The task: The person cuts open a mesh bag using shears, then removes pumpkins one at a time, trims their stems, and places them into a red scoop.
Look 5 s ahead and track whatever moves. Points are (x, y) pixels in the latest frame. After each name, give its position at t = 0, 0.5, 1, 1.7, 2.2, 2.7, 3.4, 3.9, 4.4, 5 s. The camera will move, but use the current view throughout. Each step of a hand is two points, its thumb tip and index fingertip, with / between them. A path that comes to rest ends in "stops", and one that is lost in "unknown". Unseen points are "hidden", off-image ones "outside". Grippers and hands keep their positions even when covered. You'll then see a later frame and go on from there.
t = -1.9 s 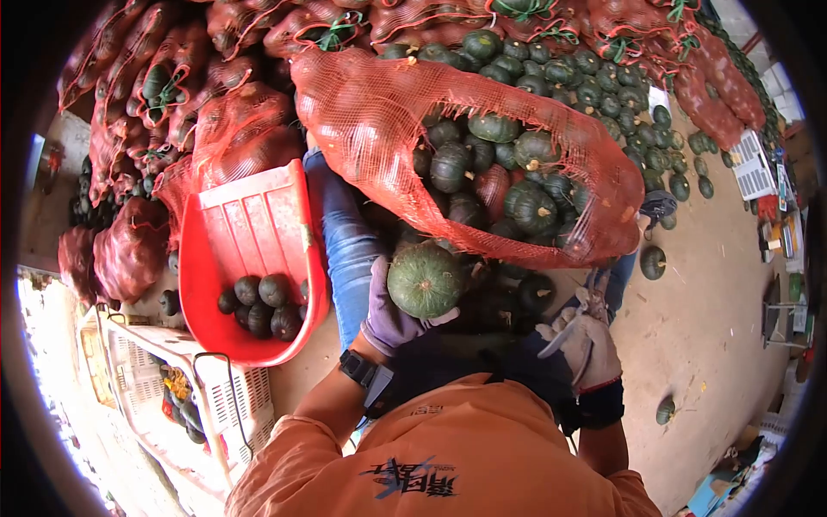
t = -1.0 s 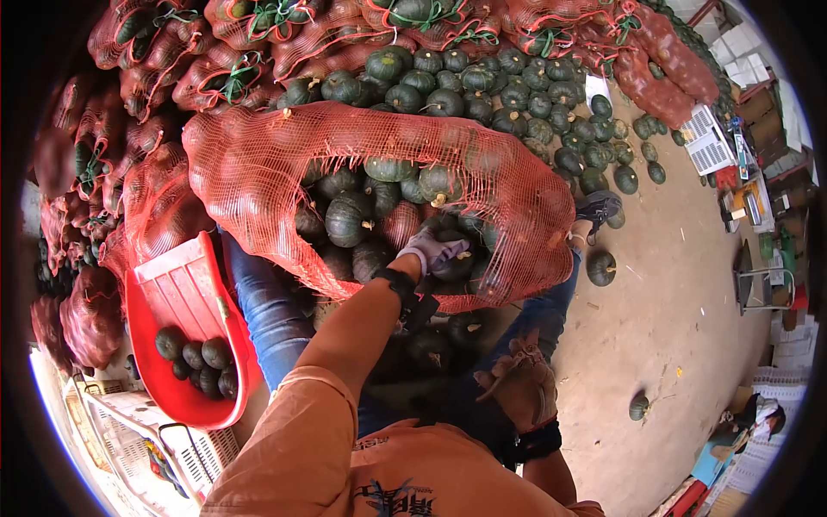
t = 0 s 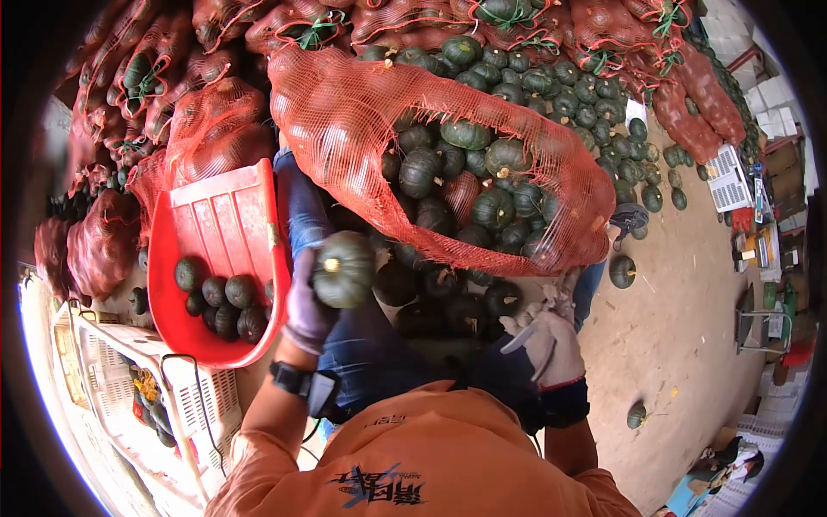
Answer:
metal pruning shears: (525, 336) (552, 332) (553, 333) (557, 334) (550, 335) (472, 312) (548, 335) (552, 328) (549, 330) (543, 333)
dark green pumpkin: (342, 269) (222, 271) (222, 271) (222, 271) (222, 271) (222, 271) hidden hidden hidden hidden
dark green pumpkin: (420, 172) (420, 172) (449, 176) hidden hidden hidden hidden hidden hidden hidden
dark green pumpkin: (413, 140) (413, 140) (411, 142) (407, 145) (417, 256) (440, 286) (216, 273) stops
green pumpkin with yellow patch: hidden hidden hidden hidden (416, 139) (416, 139) (416, 139) (414, 143) (452, 188) (327, 224)
left hand: (303, 257)/(330, 244) (404, 199)/(394, 154) (443, 129)/(439, 115) (417, 178)/(406, 155) (401, 232)/(442, 233) (413, 261)/(457, 265) (258, 229)/(252, 216) (424, 147)/(420, 135) (442, 193)/(440, 170) (347, 244)/(304, 201)
right hand: (542, 320)/(546, 293) (593, 325)/(576, 305) (593, 328)/(573, 309) (597, 329)/(575, 308) (566, 332)/(565, 309) (477, 334)/(485, 300) (576, 330)/(564, 310) (588, 318)/(563, 303) (588, 321)/(568, 302) (572, 313)/(555, 308)

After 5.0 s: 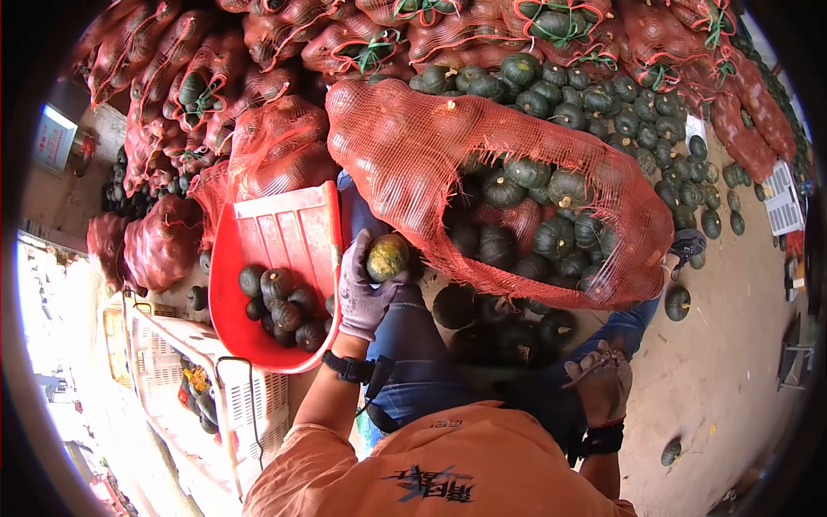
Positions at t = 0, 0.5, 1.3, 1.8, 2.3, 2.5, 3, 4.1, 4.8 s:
green pumpkin with yellow patch: (388, 257) (295, 289) (310, 278) (310, 278) (310, 278) hidden hidden hidden hidden
dark green pumpkin: hidden (581, 262) (582, 268) (570, 271) (470, 260) (306, 282) (292, 280) stops
dark green pumpkin: (463, 238) (463, 238) (463, 238) (463, 238) (463, 238) (463, 238) (463, 238) (479, 233) (430, 41)
left hand: (407, 275)/(366, 232) (308, 289)/(275, 277) (601, 300)/(597, 263) (584, 278)/(559, 257) (461, 255)/(460, 232) (309, 272)/(297, 262) (548, 241)/(528, 220) (515, 251)/(494, 226) (541, 241)/(535, 209)
right hand: (620, 351)/(604, 346) (627, 357)/(607, 346) (633, 357)/(617, 344) (632, 352)/(621, 347) (634, 360)/(613, 345) (630, 359)/(610, 344) (629, 352)/(614, 344) (637, 357)/(618, 338) (637, 355)/(614, 337)

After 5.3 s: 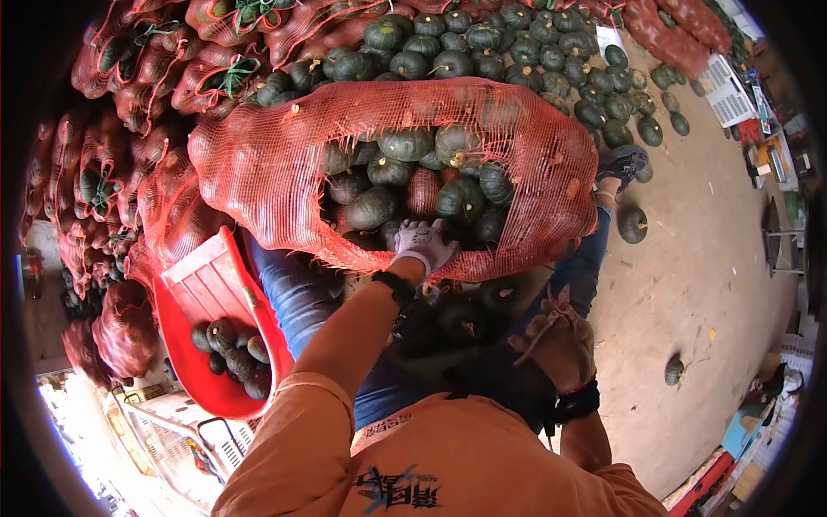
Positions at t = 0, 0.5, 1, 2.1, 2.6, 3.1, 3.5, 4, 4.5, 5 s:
metal pruning shears: (538, 337) (553, 331) (546, 338) (511, 357) (544, 334) (548, 329) (550, 332) (497, 314) (464, 325) (526, 356)
dark green pumpkin: (426, 239) (418, 238) (420, 234) (260, 339) (221, 336) stops
dark green pumpkin: (371, 207) (371, 207) (371, 207) (371, 207) (370, 201) (282, 14) hidden hidden hidden hidden
dark green pumpkin: hidden hidden hidden (409, 232) (409, 232) (409, 232) (431, 240) (409, 275) (431, 298) (370, 322)
left hand: (462, 249)/(438, 225) (458, 260)/(443, 231) (424, 254)/(411, 209) (244, 341)/(233, 325) (386, 227)/(371, 181) (381, 127)/(381, 114) (429, 250)/(427, 245) (403, 277)/(393, 243) (422, 275)/(418, 266) (312, 307)/(367, 288)
right hand: (577, 313)/(552, 303) (590, 314)/(566, 303) (585, 327)/(558, 308) (511, 346)/(513, 313) (592, 325)/(564, 301) (592, 314)/(563, 293) (591, 314)/(564, 298) (497, 329)/(504, 293) (476, 350)/(472, 323) (542, 338)/(535, 316)

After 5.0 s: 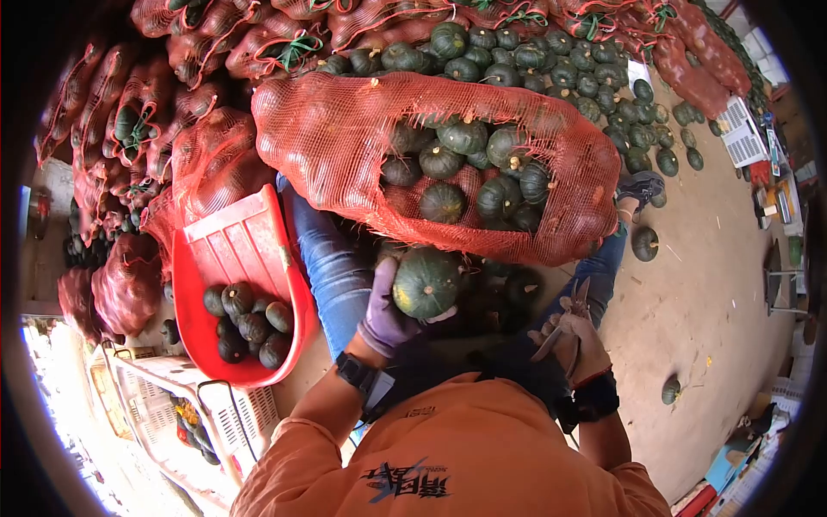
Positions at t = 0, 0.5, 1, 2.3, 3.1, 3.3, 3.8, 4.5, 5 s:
metal pruning shears: (556, 336) (560, 319) (565, 319) (574, 325) (580, 314) (579, 318) (533, 297) (574, 267) (515, 244)
dark green pumpkin: (426, 282) (251, 284) (251, 284) hidden hidden hidden hidden hidden hidden
dark green pumpkin: (442, 203) (442, 203) (456, 223) (256, 303) (268, 282) stops
dark green pumpkin: hidden (507, 224) (507, 224) (507, 224) (497, 225) (480, 206) (465, 261) (404, 278) (403, 304)
left hand: (371, 260)/(424, 252) (312, 206)/(310, 189) (472, 236)/(459, 207) (256, 286)/(256, 267) (493, 236)/(493, 218) (466, 214)/(474, 201) (416, 235)/(474, 230) (371, 252)/(422, 248) (356, 278)/(406, 271)
right hand: (573, 319)/(565, 301) (601, 304)/(576, 292) (601, 297)/(578, 290) (594, 309)/(587, 293) (616, 306)/(594, 287) (616, 309)/(594, 288) (537, 314)/(545, 278) (528, 314)/(530, 278) (503, 269)/(516, 251)

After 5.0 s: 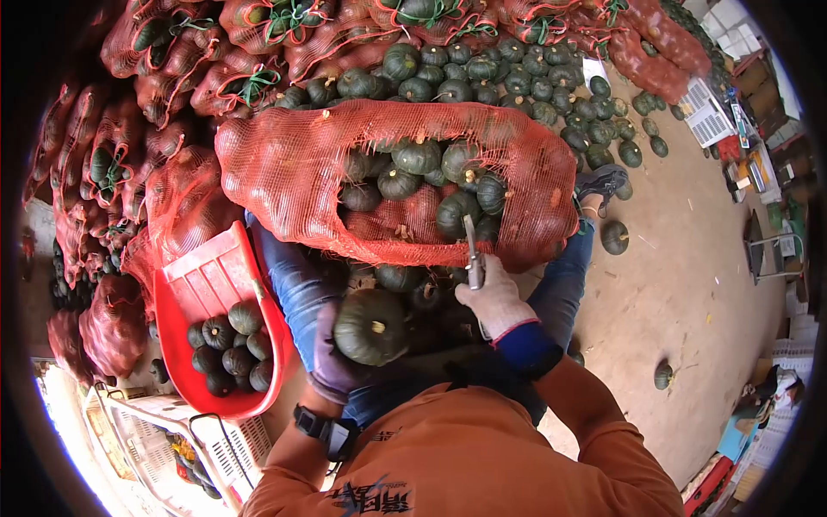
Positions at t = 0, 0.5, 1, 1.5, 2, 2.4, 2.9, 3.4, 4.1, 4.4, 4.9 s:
metal pruning shears: (473, 256) (575, 353) (591, 253) (553, 280) (549, 302) (580, 317) (553, 303) (431, 330) (446, 337) (480, 346) (504, 320)
dark green pumpkin: (371, 326) (224, 337) (218, 315) stops
dark green pumpkin: (359, 195) (359, 195) (347, 183) (346, 184) (363, 192) (371, 186) (369, 228) (402, 300) (420, 312) (363, 314) (248, 314)
left hand: (321, 305)/(368, 293) (231, 338)/(214, 324) (364, 171)/(328, 167) (348, 155)/(334, 141) (347, 163)/(336, 157) (359, 172)/(342, 166) (346, 223)/(358, 209) (337, 305)/(396, 286) (372, 295)/(417, 292) (302, 317)/(330, 292) (294, 258)/(289, 240)
right hand: (463, 282)/(475, 263) (610, 510)/(651, 497) (558, 297)/(558, 264) (549, 293)/(553, 275) (549, 300)/(550, 288) (563, 308)/(558, 309) (539, 318)/(542, 304) (448, 344)/(450, 313) (455, 360)/(458, 347) (503, 309)/(488, 315) (527, 287)/(505, 292)

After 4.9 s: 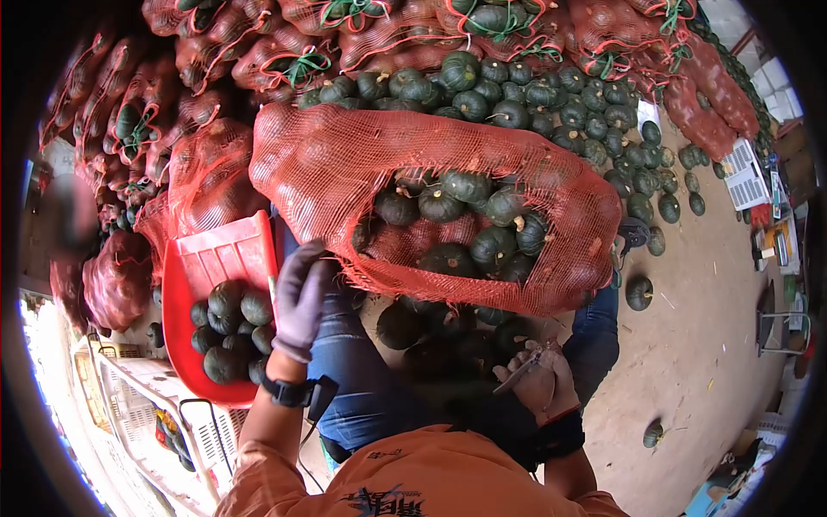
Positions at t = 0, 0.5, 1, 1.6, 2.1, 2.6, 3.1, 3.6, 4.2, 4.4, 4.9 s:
metal pruning shears: (522, 371) (529, 362) (522, 369) (530, 359) (526, 360) (528, 356) (516, 368) (446, 362) (445, 358) (447, 366) (524, 367)
green pumpkin: (465, 185) (465, 185) (471, 300) hidden hidden hidden hidden hidden hidden hidden hidden
dark green pumpkin: (441, 203) (441, 203) (441, 203) (440, 205) (355, 49) hidden hidden hidden hidden hidden hidden
dark green pumpkin: hidden hidden hidden hidden (514, 182) (480, 192) (417, 297) (412, 343) (414, 332) (412, 332) (245, 292)
left hand: (319, 273)/(316, 252) (467, 205)/(477, 177) (448, 289)/(457, 269) (468, 192)/(443, 170) (410, 147)/(411, 137) (493, 191)/(471, 167) (376, 270)/(436, 269) (378, 319)/(418, 298) (389, 313)/(412, 288) (390, 317)/(413, 293) (300, 286)/(287, 264)
right hand: (552, 343)/(529, 343) (553, 353)/(536, 339) (552, 348)/(533, 343) (552, 350)/(540, 336) (546, 353)/(538, 337) (545, 350)/(538, 335) (541, 354)/(532, 343) (454, 385)/(467, 363) (450, 384)/(463, 368) (450, 391)/(454, 379) (553, 332)/(534, 337)

